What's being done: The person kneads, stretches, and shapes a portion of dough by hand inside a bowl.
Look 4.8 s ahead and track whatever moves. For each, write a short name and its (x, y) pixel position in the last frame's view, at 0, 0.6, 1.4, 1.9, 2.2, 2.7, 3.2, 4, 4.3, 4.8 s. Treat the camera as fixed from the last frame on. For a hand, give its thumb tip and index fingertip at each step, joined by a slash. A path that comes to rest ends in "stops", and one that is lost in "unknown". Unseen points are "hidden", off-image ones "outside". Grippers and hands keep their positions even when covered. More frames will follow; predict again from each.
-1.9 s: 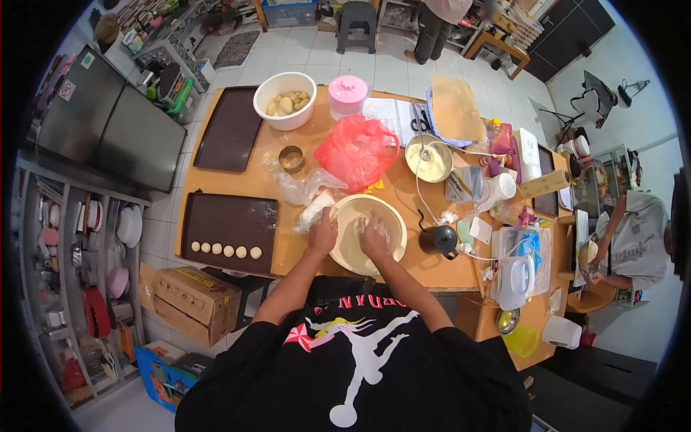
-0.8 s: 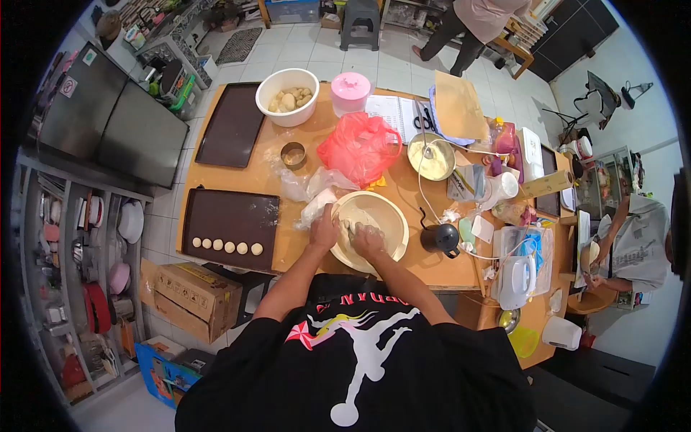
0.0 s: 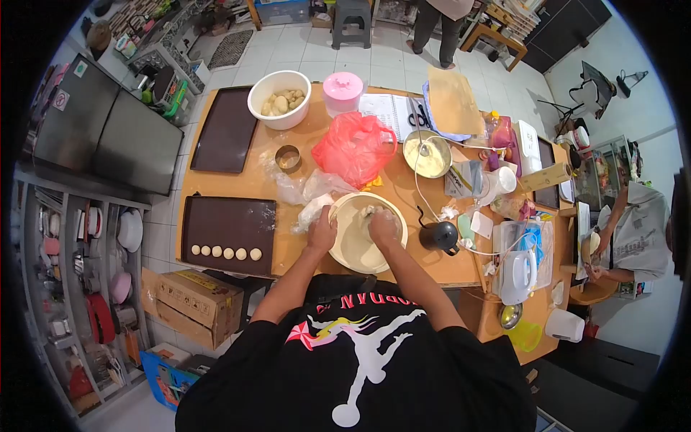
large lump of pale dough: (374, 216) (363, 237) (358, 232) (363, 227) (357, 224) (360, 236) (356, 240) (356, 227) (370, 235) (356, 245)
right hand: (375, 219)/(377, 216) (358, 247)/(355, 231) (350, 241)/(358, 228) (356, 229)/(364, 223) (351, 231)/(365, 208) (357, 238)/(360, 225) (345, 242)/(351, 232) (347, 226)/(349, 220) (366, 237)/(364, 233) (349, 245)/(354, 245)

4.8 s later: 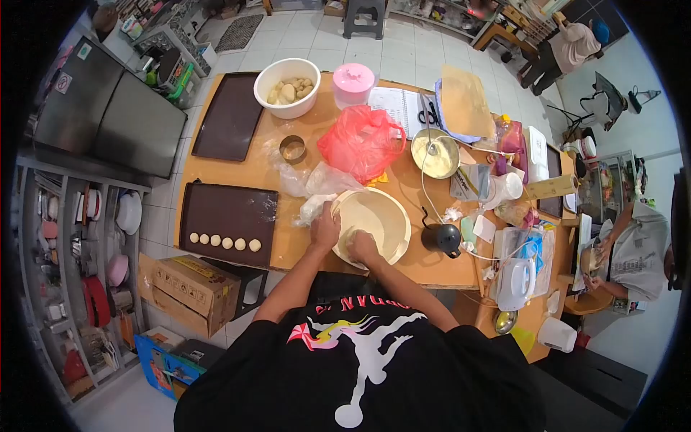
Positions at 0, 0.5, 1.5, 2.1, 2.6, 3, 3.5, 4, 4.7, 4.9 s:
large lump of pale dough: (357, 242) (362, 218) (386, 229) (371, 246) (358, 224) (376, 224) (361, 232) (370, 253) (361, 218) (380, 218)
right hand: (350, 241)/(356, 242) (361, 205)/(358, 209) (378, 229)/(382, 226) (362, 250)/(368, 249) (352, 217)/(354, 223) (372, 219)/(371, 221) (353, 238)/(359, 224) (368, 262)/(368, 257) (366, 208)/(358, 209) (377, 211)/(376, 206)

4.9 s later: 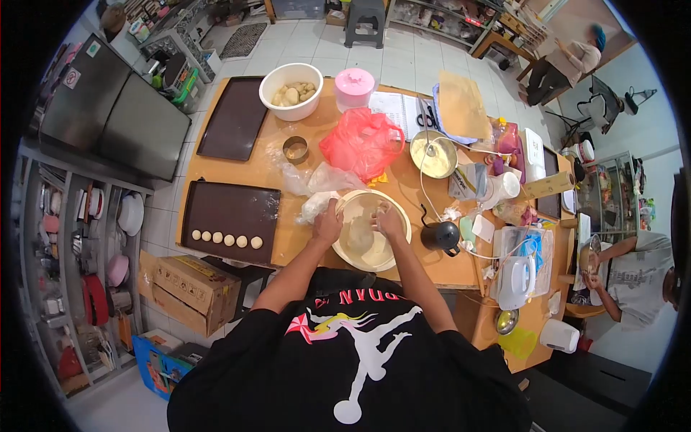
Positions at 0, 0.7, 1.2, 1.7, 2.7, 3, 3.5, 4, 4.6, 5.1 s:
large lump of pale dough: (380, 216) (373, 241) (366, 231) (371, 222) (367, 220) (366, 221) (371, 226) (371, 221) (369, 222) (367, 226)
left hand: (342, 212)/(336, 204) (342, 210)/(335, 201) (364, 219)/(360, 218) (355, 207)/(366, 220) (356, 202)/(357, 206) (347, 200)/(347, 206) (358, 209)/(375, 213) (364, 207)/(367, 214) (347, 197)/(357, 204) (360, 206)/(374, 207)
right hand: (377, 209)/(377, 205) (367, 237)/(376, 228) (369, 219)/(368, 225) (396, 210)/(380, 211) (373, 214)/(386, 213) (385, 213)/(386, 218) (386, 206)/(371, 210) (368, 211)/(376, 212) (396, 205)/(386, 208) (383, 201)/(361, 217)

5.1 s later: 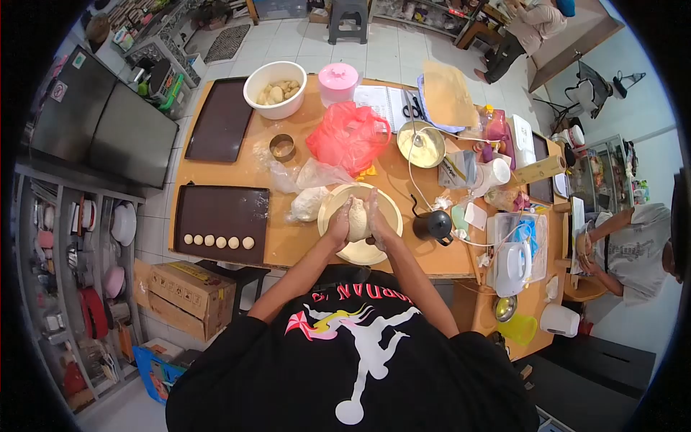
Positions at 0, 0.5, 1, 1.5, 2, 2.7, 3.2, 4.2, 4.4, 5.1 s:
large lump of pale dough: (357, 219) (351, 206) (354, 204) (359, 204) (353, 210) (359, 213) (365, 209) (353, 198) (360, 192) (356, 206)
left hand: (349, 200)/(363, 199) (329, 194)/(347, 191) (343, 189)/(350, 192) (338, 186)/(357, 188) (338, 197)/(360, 193) (347, 197)/(351, 199) (345, 191)/(361, 190) (340, 186)/(349, 189) (346, 191)/(354, 191) (348, 193)/(350, 193)
right hand: (371, 193)/(350, 210) (361, 204)/(363, 198) (365, 190)/(371, 191) (381, 193)/(360, 195) (365, 188)/(361, 193) (377, 196)/(377, 203) (392, 186)/(358, 188) (357, 202)/(358, 201) (378, 191)/(377, 184) (360, 199)/(368, 192)

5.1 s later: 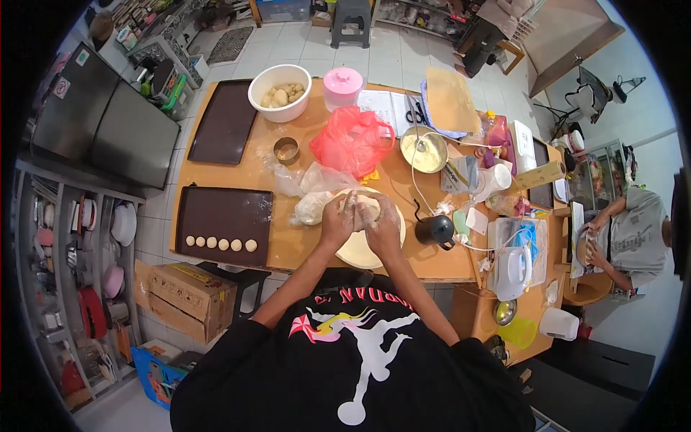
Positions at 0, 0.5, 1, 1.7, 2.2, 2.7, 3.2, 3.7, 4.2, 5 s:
large lump of pale dough: (362, 211) (361, 208) (361, 214) (356, 209) (357, 212) (362, 225) (347, 208) (364, 204) (360, 203) (361, 214)
left hand: (354, 197)/(355, 198) (337, 188)/(353, 189) (348, 192)/(366, 184) (341, 191)/(351, 195) (333, 185)/(346, 189) (346, 199)/(362, 196) (324, 195)/(337, 191) (344, 187)/(358, 190) (347, 190)/(351, 192) (347, 203)/(365, 198)
right hand: (366, 203)/(373, 196) (396, 193)/(373, 197) (376, 188)/(365, 197) (363, 198)/(373, 201) (389, 197)/(371, 197) (375, 201)/(348, 211) (349, 215)/(364, 203) (380, 197)/(377, 196) (380, 189)/(374, 194) (391, 184)/(352, 203)

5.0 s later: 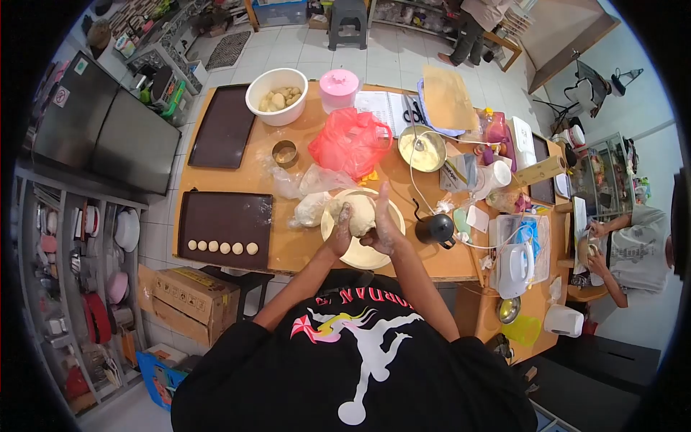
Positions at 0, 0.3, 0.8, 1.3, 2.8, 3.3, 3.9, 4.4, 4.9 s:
large lump of pale dough: (358, 215) (347, 204) (361, 201) (357, 208) (360, 215) (362, 220) (353, 211) (358, 198) (363, 210)
left hand: (344, 204)/(363, 199) (346, 197)/(345, 192) (362, 208)/(363, 193) (342, 192)/(351, 195) (346, 196)/(356, 202) (351, 200)/(360, 209) (338, 198)/(344, 193) (331, 181)/(345, 183) (349, 196)/(367, 196)
right hand: (388, 184)/(349, 204) (371, 196)/(355, 200) (372, 198)/(366, 201) (363, 200)/(369, 192) (370, 198)/(366, 198) (376, 201)/(360, 204) (382, 200)/(374, 200) (376, 191)/(369, 193) (385, 184)/(364, 188)

